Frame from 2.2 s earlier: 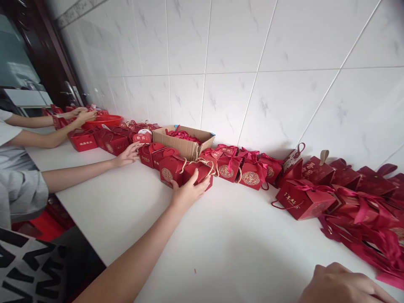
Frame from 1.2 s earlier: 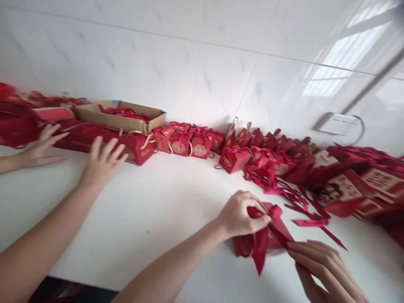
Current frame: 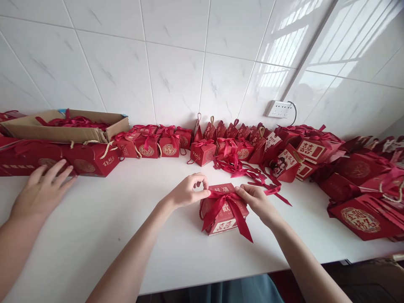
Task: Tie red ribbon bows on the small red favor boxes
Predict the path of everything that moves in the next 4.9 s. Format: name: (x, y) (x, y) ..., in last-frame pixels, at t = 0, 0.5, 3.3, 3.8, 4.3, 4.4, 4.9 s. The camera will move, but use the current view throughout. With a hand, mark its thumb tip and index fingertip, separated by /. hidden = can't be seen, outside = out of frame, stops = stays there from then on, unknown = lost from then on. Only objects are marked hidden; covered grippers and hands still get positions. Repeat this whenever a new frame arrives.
red favor box with ribbon bow: (223, 210) (224, 210) (228, 201) stops
left hand: (208, 191)/(205, 195) (211, 185)/(203, 193) (213, 188)/(207, 196) (215, 189)/(208, 196) (214, 189)/(206, 197) (214, 188)/(205, 197) (218, 193)/(209, 201)

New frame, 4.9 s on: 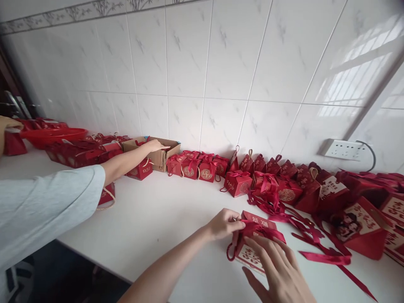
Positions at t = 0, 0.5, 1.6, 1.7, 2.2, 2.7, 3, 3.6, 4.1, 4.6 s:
red favor box with ribbon bow: (259, 241) (251, 240) (257, 254) (256, 253) (255, 255) (256, 255) (256, 261) (260, 260) (265, 264) (269, 267)
left hand: (249, 226)/(239, 233) (240, 215)/(233, 223) (259, 238)/(257, 238) (259, 237)/(257, 237) (259, 239)/(257, 238) (260, 243)/(258, 241) (263, 248)/(258, 243) (246, 226)/(233, 238) (246, 232)/(237, 246) (252, 239)/(241, 251)
right hand: (249, 263)/(247, 243) (238, 247)/(237, 229) (261, 285)/(250, 279) (261, 288)/(251, 281) (290, 258)/(297, 294) (293, 268)/outside (308, 270)/(304, 302) (276, 231)/(284, 253) (286, 239)/(287, 258) (316, 248)/(313, 259)

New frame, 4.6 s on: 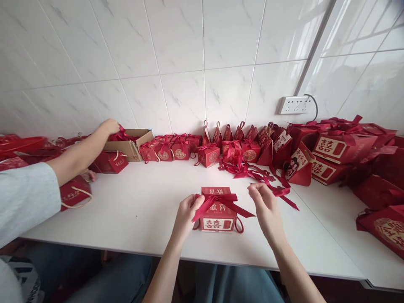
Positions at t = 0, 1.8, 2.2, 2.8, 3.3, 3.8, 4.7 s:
red favor box with ribbon bow: (218, 210) (202, 216) (200, 214) (194, 214) (192, 215) (200, 212) (203, 212)
left hand: (205, 194)/(199, 206) (199, 204)/(198, 206) (194, 205)/(194, 208) (188, 197)/(187, 194) (180, 196)/(177, 211) (184, 197)/(182, 210) (187, 194)/(182, 209)
right hand: (245, 186)/(245, 195) (216, 207)/(225, 222) (214, 209)/(223, 225) (212, 183)/(216, 199) (199, 192)/(209, 205) (209, 191)/(216, 203) (211, 191)/(217, 202)

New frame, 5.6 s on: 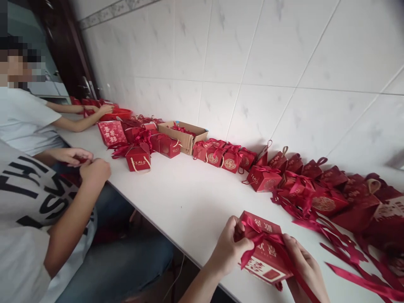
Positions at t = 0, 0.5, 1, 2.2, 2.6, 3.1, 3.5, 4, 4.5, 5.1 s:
red favor box with ribbon bow: (264, 248) (263, 243) (274, 259) (316, 268) (323, 274) outside outside outside outside outside
left hand: (253, 245)/(241, 234) (255, 242)/(240, 234) (263, 251)/(248, 241) (317, 291)/(333, 301) outside outside unknown

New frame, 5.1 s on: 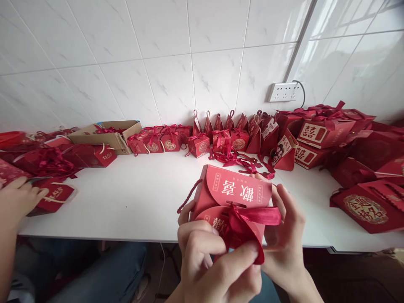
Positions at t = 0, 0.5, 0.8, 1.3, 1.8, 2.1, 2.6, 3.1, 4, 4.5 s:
red favor box with ribbon bow: (230, 206) (230, 206) (229, 205) (241, 189) (246, 194) (244, 200) (237, 202) (232, 203) (223, 215) (228, 221)
left hand: (236, 244)/(253, 247) (233, 244)/(254, 247) (234, 241)/(252, 243) (231, 237)/(243, 228) (234, 221)/(243, 211) (226, 206)/(211, 172) (174, 187)/(141, 164) (157, 182)/(157, 172) (193, 190)/(206, 191) (194, 195)/(208, 196)
right hand: (234, 238)/(282, 188) (232, 238)/(280, 188) (233, 240)/(278, 190) (268, 194)/(246, 184) (268, 195)/(244, 184) (263, 197)/(246, 190) unknown

